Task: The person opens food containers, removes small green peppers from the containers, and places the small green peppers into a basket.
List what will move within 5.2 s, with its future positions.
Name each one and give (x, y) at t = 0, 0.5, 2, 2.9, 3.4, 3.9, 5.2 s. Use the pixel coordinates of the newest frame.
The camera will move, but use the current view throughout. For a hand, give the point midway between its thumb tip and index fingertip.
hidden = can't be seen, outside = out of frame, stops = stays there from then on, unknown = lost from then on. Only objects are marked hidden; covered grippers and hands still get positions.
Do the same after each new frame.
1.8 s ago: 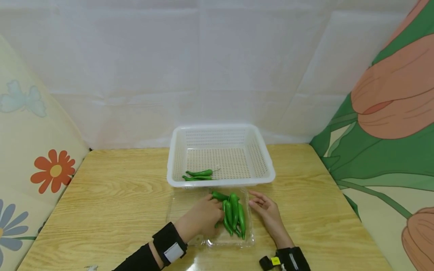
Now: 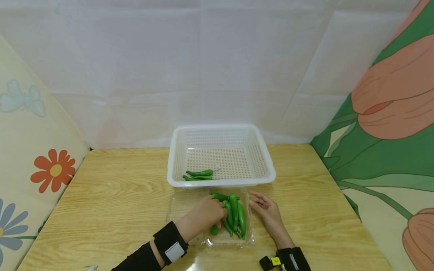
small green pepper: (214, 227) (213, 227) hidden (229, 199) (213, 180) (208, 175) (204, 175)
left hand: (231, 225) (223, 221) (241, 212) (240, 198) (226, 182) (219, 176) (213, 176)

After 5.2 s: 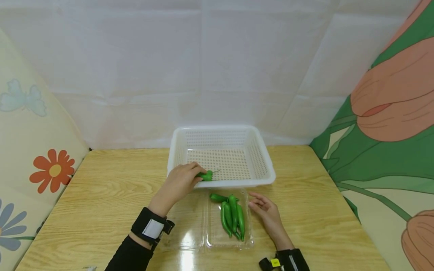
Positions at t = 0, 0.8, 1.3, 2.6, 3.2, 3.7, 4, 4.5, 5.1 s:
left hand: (213, 177) (212, 178) (215, 177) (234, 192) (239, 204) (241, 211) (242, 211) stops

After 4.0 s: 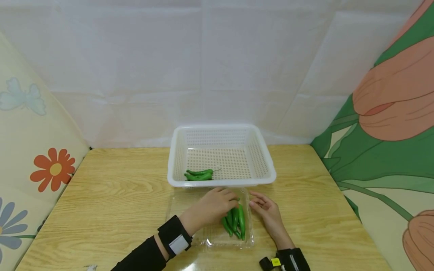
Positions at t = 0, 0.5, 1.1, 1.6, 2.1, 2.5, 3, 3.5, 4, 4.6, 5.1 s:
pair of green peppers: (233, 215) (233, 215) (232, 216) (233, 217) (233, 216) (233, 216) (233, 216) (233, 215) (235, 215) (241, 215) (244, 207)
left hand: (242, 210) (244, 209) (244, 208) (245, 208) (244, 208) (243, 209) (243, 207) (241, 206) (242, 208) (247, 211) (251, 205)

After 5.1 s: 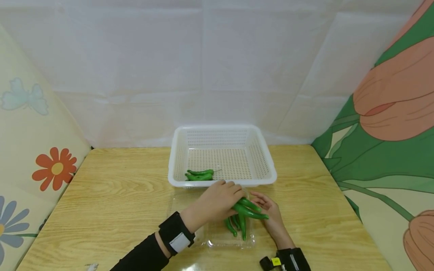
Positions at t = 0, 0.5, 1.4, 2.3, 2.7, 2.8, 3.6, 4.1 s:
pair of green peppers: (245, 207) (244, 196) (239, 180) (239, 175) (239, 173) (238, 172) (242, 174) hidden
left hand: (251, 205) (252, 194) (245, 180) (247, 176) (247, 174) (248, 174) (252, 176) unknown

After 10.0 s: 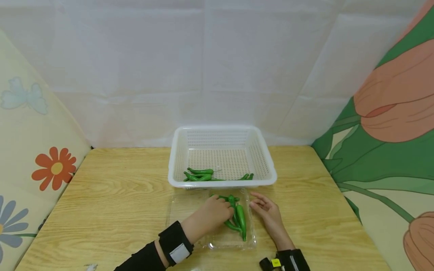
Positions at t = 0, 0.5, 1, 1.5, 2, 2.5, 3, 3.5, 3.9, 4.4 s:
curved green pepper: (230, 224) (234, 221) (237, 213) (237, 206) (233, 196) (224, 183) (216, 176) (208, 174) (204, 174) (201, 174)
left hand: (237, 218) (239, 214) (242, 207) (243, 203) (239, 196) (232, 183) (224, 175) (218, 174) (213, 174) (209, 175)

